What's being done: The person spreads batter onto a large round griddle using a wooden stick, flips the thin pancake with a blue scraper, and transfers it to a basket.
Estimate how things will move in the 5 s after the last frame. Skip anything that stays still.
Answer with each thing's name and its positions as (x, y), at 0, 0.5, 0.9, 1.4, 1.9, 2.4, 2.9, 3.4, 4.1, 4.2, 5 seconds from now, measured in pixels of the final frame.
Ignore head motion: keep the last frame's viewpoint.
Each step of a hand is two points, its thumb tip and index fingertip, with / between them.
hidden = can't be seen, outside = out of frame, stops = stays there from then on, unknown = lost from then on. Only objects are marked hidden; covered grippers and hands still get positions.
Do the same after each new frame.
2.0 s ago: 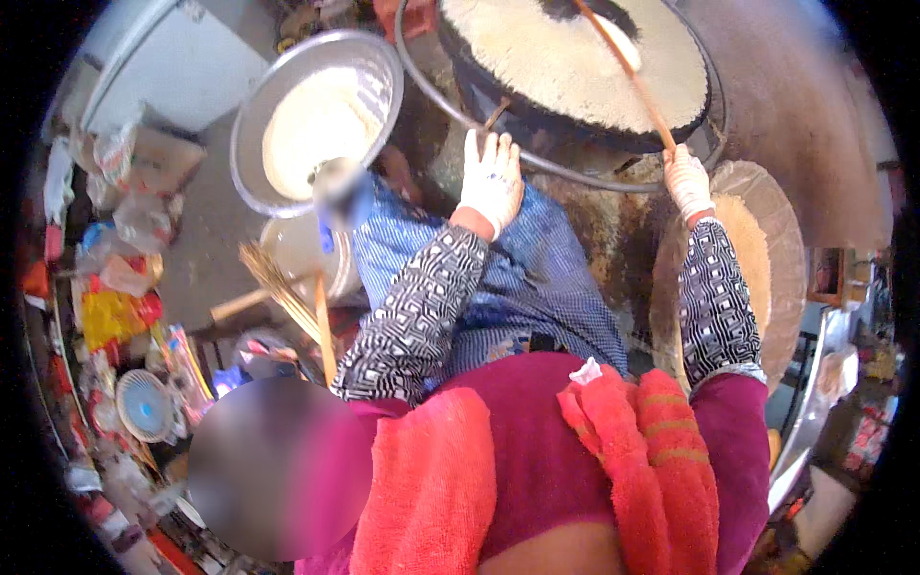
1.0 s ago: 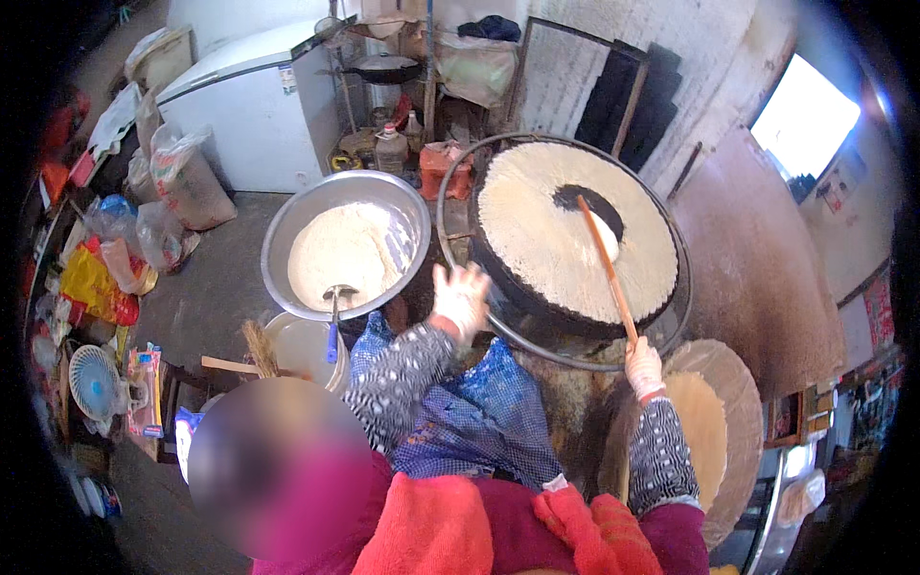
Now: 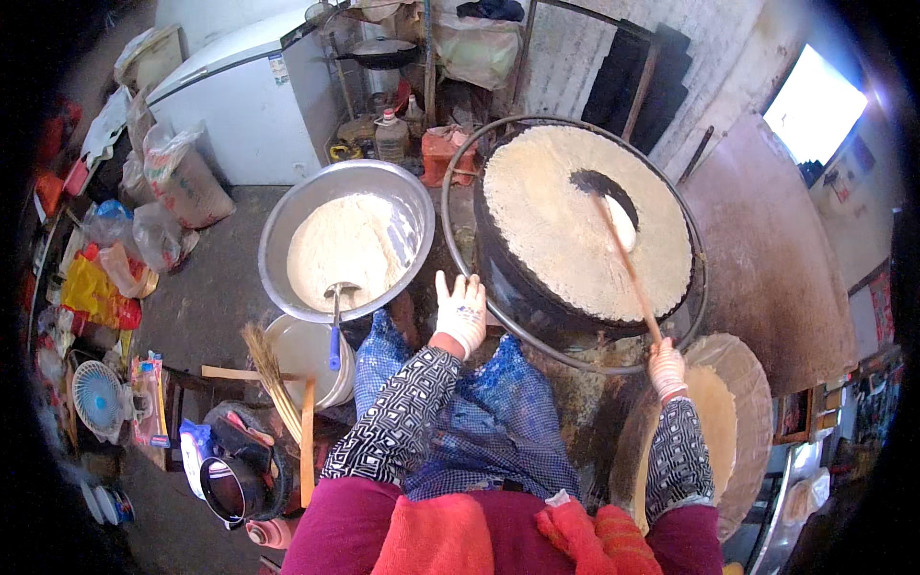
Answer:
short wooden spreading stick: (630, 269) (625, 259) (608, 275) (641, 269) (647, 277) (634, 290) (646, 297) (644, 299) (648, 297) (637, 296) (628, 331)
large round rotating griddle with ring rail: (584, 226) (584, 228) (586, 230) (586, 231) (588, 230) (588, 233) (583, 235) (588, 241) (591, 244) (584, 243) (578, 246)
left hand: (479, 306)/(479, 283) (495, 288)/(491, 265) (532, 362)/(537, 336) (485, 323)/(486, 291) (483, 279)/(485, 259) (492, 341)/(499, 313) (452, 295)/(456, 270) (543, 383)/(547, 368) (535, 372)/(535, 358) (516, 366)/(519, 351) (447, 282)/(445, 283)
right hand: (655, 347)/(663, 344) (650, 343)/(659, 341) (641, 354)/(650, 355) (658, 345)/(666, 346) (667, 357)/(676, 358) (653, 353)/(653, 357) (656, 367)/(663, 367) (659, 370)/(664, 371) (663, 370)/(668, 372) (657, 371)/(661, 374) (613, 392)/(620, 375)

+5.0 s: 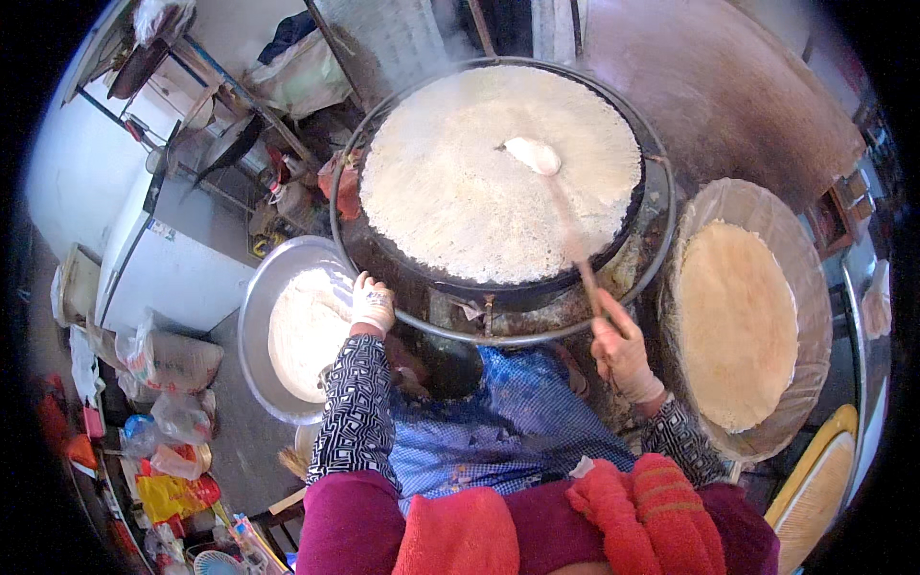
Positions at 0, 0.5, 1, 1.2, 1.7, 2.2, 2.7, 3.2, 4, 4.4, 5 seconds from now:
short wooden spreading stick: (574, 244) (554, 230) (546, 245) (528, 243) (524, 252) (532, 284) (567, 239) (541, 194) (589, 185) (491, 253) (584, 234)
metal ladle with blue handle: (329, 397) (329, 397) (333, 398) (333, 395) (322, 321) (483, 203) (359, 307) (339, 380) stops
large round rotating griddle with ring rail: (500, 175) (498, 169) (502, 172) (502, 172) (502, 172) (502, 172) (502, 172) (502, 172) (502, 172) (502, 171) (530, 191)
left hand: (385, 301)/(387, 302) (575, 359)/(565, 326) (355, 416)/(336, 409) (351, 424)/(336, 413) (355, 387)/(329, 357) (512, 246)/(489, 220) (365, 356)/(372, 349) (347, 405)/(331, 395) (360, 308)/(353, 267) (437, 321)/(423, 320) (484, 352)/(479, 337)
right hand: (595, 323)/(596, 295) (579, 293)/(572, 276) (554, 304)/(554, 285) (538, 296)/(536, 278) (540, 316)/(533, 297) (550, 350)/(538, 332) (622, 328)/(614, 309) (586, 260)/(584, 244) (601, 275)/(601, 247) (528, 336)/(526, 308) (611, 327)/(609, 303)

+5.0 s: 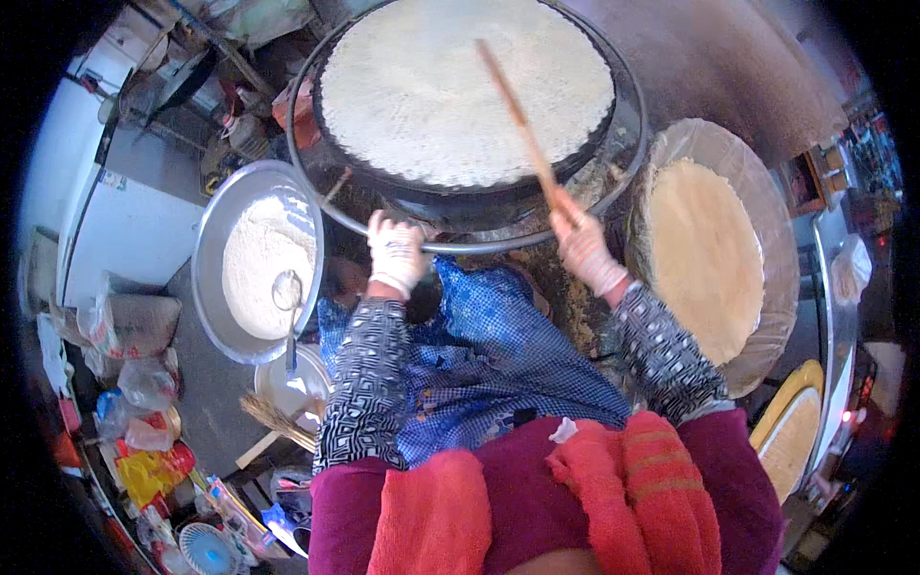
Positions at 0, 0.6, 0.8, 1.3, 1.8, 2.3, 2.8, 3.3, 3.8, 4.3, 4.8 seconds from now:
short wooden spreading stick: (523, 126) (546, 91) (528, 108) (437, 114) (451, 145) (568, 94) (584, 67) (365, 268) (325, 383) stops
long flat wooden stick: hidden hidden hidden (338, 451) (338, 451) (338, 451) (338, 451) (338, 451) (338, 451) (364, 414) (391, 165)
left hand: (430, 254)/(423, 239) (418, 253)/(421, 219) (382, 236)/(379, 217) (498, 240)/(493, 227) (509, 241)/(506, 226) (389, 236)/(389, 231) (340, 206)/(341, 205) (538, 274)/(527, 266) (501, 299)/(490, 288) (483, 299)/(476, 295) (450, 297)/(413, 269)
right hand: (557, 217)/(553, 196) (581, 161)/(573, 147) (556, 187)/(553, 165) (485, 188)/(479, 162) (509, 228)/(502, 206) (624, 172)/(614, 149) (615, 130)/(612, 115) (488, 343)/(477, 340) (346, 447)/(354, 452) (418, 426)/(453, 431) (539, 333)/(523, 325)

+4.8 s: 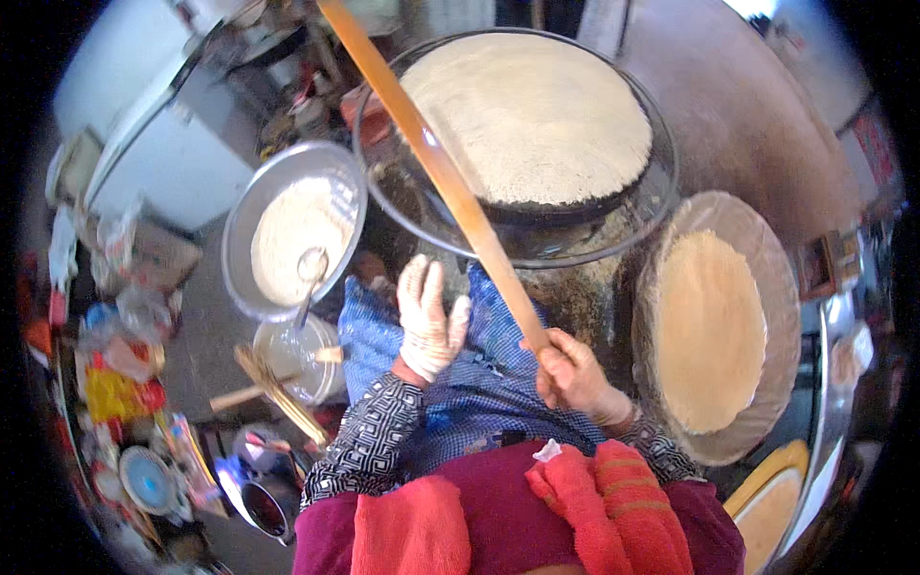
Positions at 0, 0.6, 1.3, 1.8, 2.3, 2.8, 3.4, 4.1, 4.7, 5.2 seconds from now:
long flat wooden stick: (443, 175) (599, 243) (529, 224) (544, 200) (437, 245) (602, 260) (481, 216) (435, 231) (616, 238) (492, 200)
left hand: (467, 302)/(440, 266) (598, 231)/(589, 192) (539, 244)/(532, 173) (529, 168)/(523, 138) (435, 246)/(416, 184) (606, 246)/(597, 199) (429, 227)/(411, 191) (519, 346)/(527, 326) (609, 226)/(616, 179) (477, 177)/(469, 133)
right hand: (541, 353)/(528, 346) (610, 345)/(609, 323) (570, 380)/(585, 342) (572, 267)/(566, 255) (514, 363)/(516, 326) (630, 368)/(617, 344) (534, 331)/(537, 300) (518, 334)/(515, 305) (621, 338)/(617, 323) (537, 270)/(527, 255)

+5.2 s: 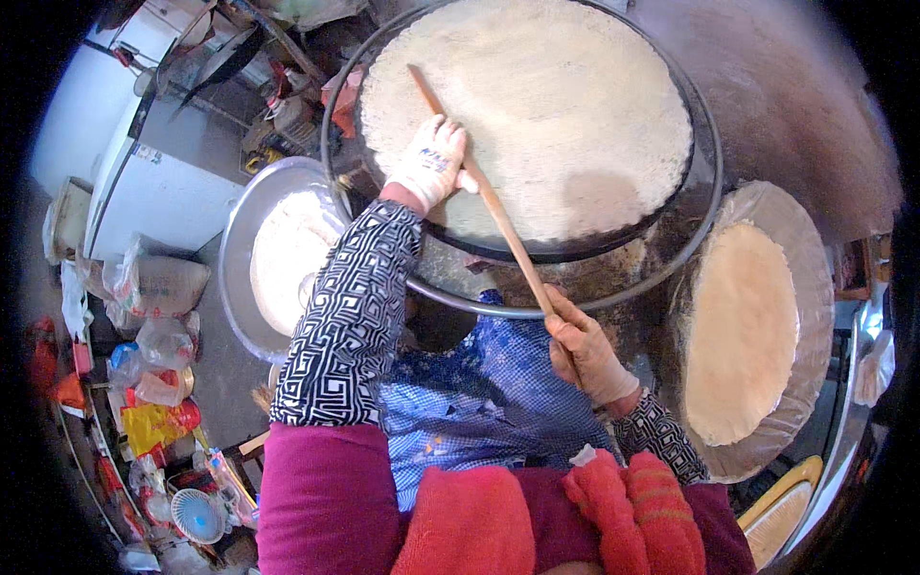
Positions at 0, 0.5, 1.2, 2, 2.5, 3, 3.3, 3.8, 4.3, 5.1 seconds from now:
long flat wooden stick: (497, 213) (486, 255) (510, 222) (609, 203) (501, 193) (643, 163) (492, 206) (384, 402) hidden hidden
blue scraper: (693, 490) (693, 490) hidden hidden hidden hidden hidden hidden (684, 527) (651, 481)
left hand: (476, 187)/(462, 132) (494, 294)/(467, 217) (488, 204)/(472, 159) (596, 184)/(585, 138) (466, 186)/(452, 134) (455, 275)/(443, 260) (576, 350)/(576, 329) (494, 372)/(479, 333) (393, 348)/(371, 329) (408, 354)/(389, 331)
right hand: (552, 322)/(541, 294) (566, 411)/(577, 376) (562, 351)/(555, 319) (623, 325)/(617, 299) (546, 313)/(545, 280) (671, 303)/(687, 274) (576, 351)/(577, 314) (407, 545)/(366, 472) (657, 466)/(674, 464) (642, 406)/(646, 383)

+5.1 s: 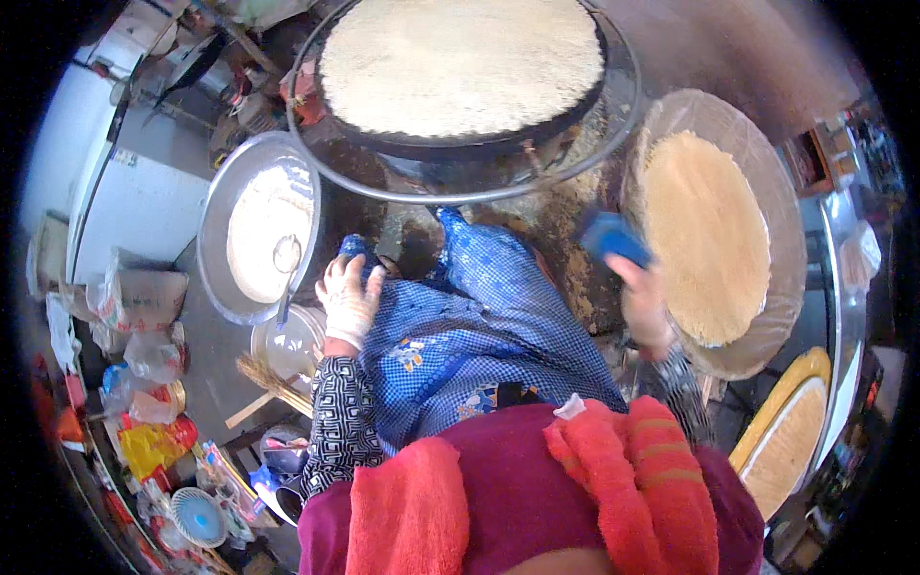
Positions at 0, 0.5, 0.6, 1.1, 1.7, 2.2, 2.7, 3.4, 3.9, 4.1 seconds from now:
blue scraper: (615, 241) (488, 170) (492, 170) (489, 149) (476, 133) (483, 110) (475, 121) (434, 117) (434, 139) (439, 150)
large thin pale pancake: (461, 56) (461, 56) (461, 56) (461, 56) (461, 56) (450, 48) (451, 49) (463, 46) (447, 53) (440, 56)
left hand: (380, 275)/(360, 258) (317, 185)/(306, 154) (317, 171)/(315, 140) (450, 211)/(445, 212) (418, 285)/(388, 250) (450, 273)/(414, 235) (443, 277)/(410, 238) (436, 273)/(408, 237) (318, 163)/(316, 135) (334, 144)/(333, 127)
right hand: (609, 266)/(607, 244) (498, 185)/(481, 163) (500, 184)/(483, 165) (498, 152)/(485, 144) (502, 131)/(489, 121) (511, 108)/(500, 100) (501, 120)/(491, 108) (469, 118)/(449, 108) (467, 143)/(441, 132) (474, 155)/(444, 140)

